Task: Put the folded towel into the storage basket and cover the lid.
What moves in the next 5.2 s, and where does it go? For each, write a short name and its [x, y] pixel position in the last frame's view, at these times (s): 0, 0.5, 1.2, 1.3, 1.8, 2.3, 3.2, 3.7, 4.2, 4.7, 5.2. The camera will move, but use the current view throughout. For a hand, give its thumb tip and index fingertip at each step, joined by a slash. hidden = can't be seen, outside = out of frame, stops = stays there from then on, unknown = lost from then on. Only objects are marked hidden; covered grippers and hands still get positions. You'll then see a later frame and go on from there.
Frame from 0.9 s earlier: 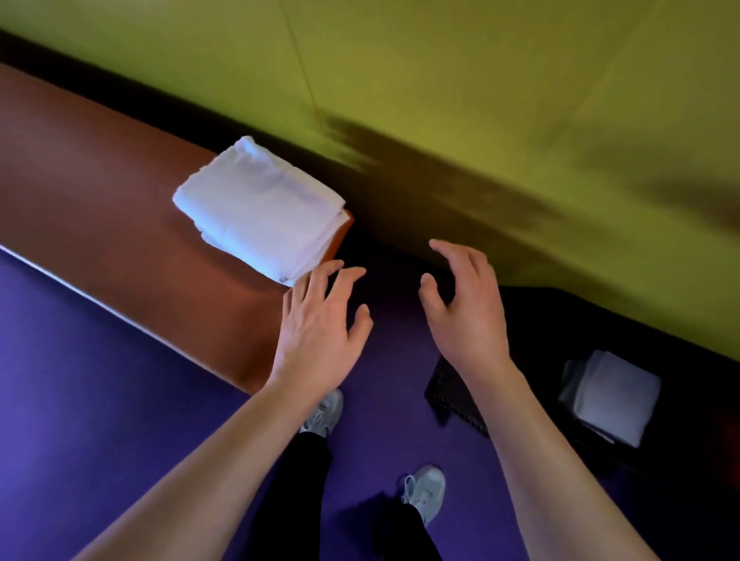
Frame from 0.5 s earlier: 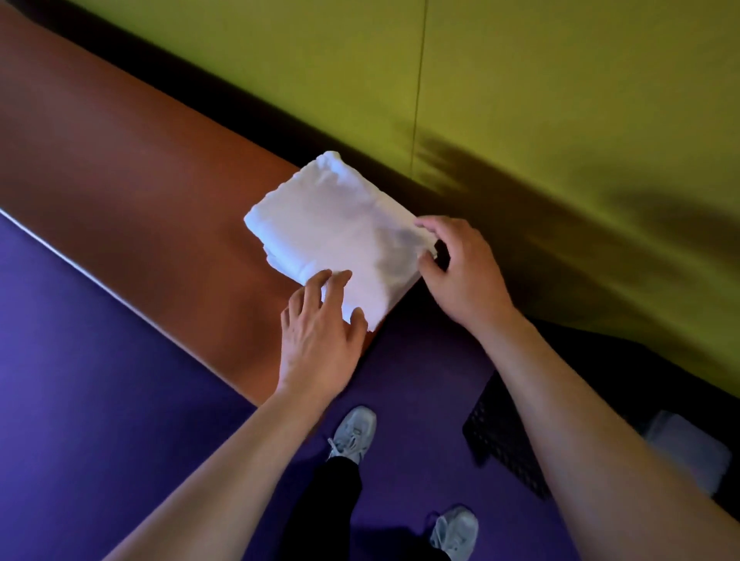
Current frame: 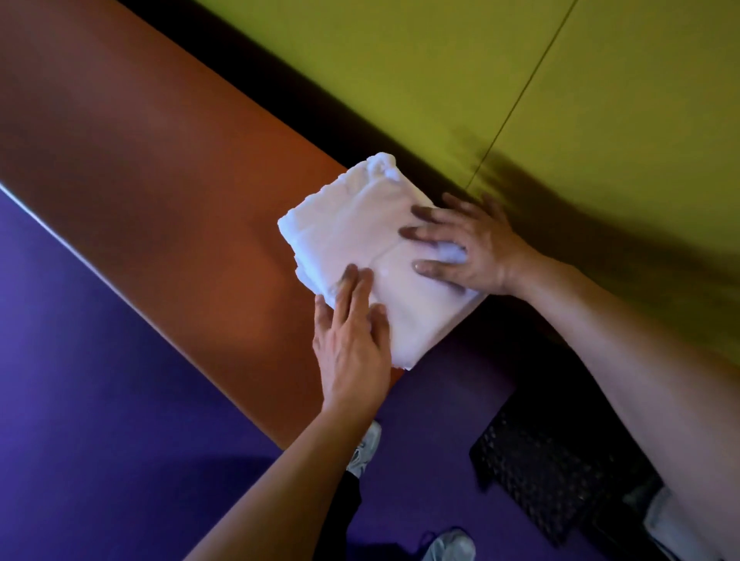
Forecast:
folded white towel: [379, 257] [369, 250] [379, 275] [379, 275] [428, 306] outside outside [692, 507] [666, 493] [642, 475] [640, 475]
left hand: [374, 307]/[366, 270] [388, 294]/[368, 257] [357, 312]/[355, 264] [360, 313]/[357, 266] [405, 351]/[403, 295] outside/[688, 547] outside [682, 526]/[696, 500] [659, 511]/[669, 483] [611, 489]/[635, 462] [607, 476]/[627, 451]
right hand: [417, 269]/[402, 233] [405, 269]/[393, 221] [379, 320]/[413, 262] [377, 319]/[413, 263] [429, 361]/[467, 303] outside outside [677, 534]/[712, 514] [658, 519]/[687, 496] [632, 500]/[660, 478] [650, 505]/[665, 483]

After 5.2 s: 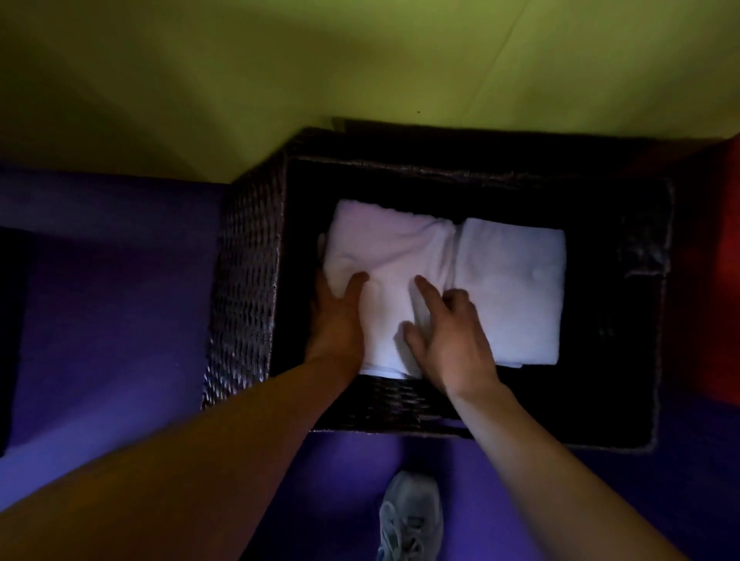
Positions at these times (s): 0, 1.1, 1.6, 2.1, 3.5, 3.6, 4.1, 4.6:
dark brown woven basket lid: [237, 301] [237, 301] [237, 301] [208, 334] [357, 314] [395, 308] [456, 312] [453, 307]
left hand: [349, 320]/[362, 266] [253, 384]/[218, 313] [147, 463]/[142, 409] [191, 428]/[193, 379] [179, 406]/[187, 377] [214, 380]/[222, 357] [256, 317]/[262, 283] [275, 318]/[264, 269]
right hand: [413, 320]/[423, 275] [300, 343]/[307, 290] [147, 505]/[142, 467] [266, 386]/[306, 366] [598, 385]/[659, 371] [641, 396]/[674, 378] [643, 427]/[654, 426] [624, 429]/[650, 419]

